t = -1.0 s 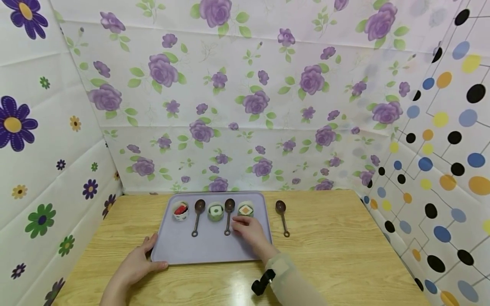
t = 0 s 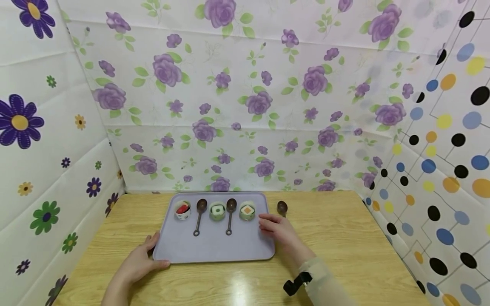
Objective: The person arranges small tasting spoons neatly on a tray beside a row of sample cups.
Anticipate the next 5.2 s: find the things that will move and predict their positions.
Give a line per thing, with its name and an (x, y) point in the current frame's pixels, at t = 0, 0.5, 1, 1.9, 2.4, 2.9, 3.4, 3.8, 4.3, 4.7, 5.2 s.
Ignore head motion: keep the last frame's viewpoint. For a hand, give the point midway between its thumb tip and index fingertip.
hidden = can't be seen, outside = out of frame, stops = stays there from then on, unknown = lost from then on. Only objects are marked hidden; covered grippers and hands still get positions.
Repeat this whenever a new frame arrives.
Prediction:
right hand: (257, 217) (279, 210) (288, 215) (282, 219) stops

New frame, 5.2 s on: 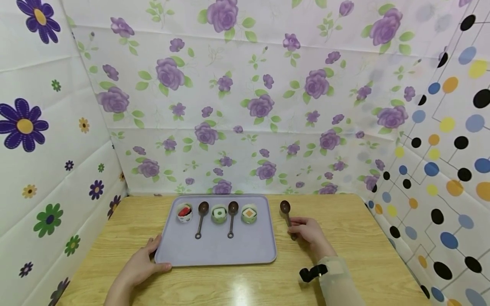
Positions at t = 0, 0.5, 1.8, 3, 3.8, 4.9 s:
dark brown tasting spoon: (288, 218) (286, 217) (267, 214) (261, 214) (259, 217) (260, 217)
right hand: (285, 222) (283, 221) (263, 219) (258, 218) (256, 221) (255, 224)

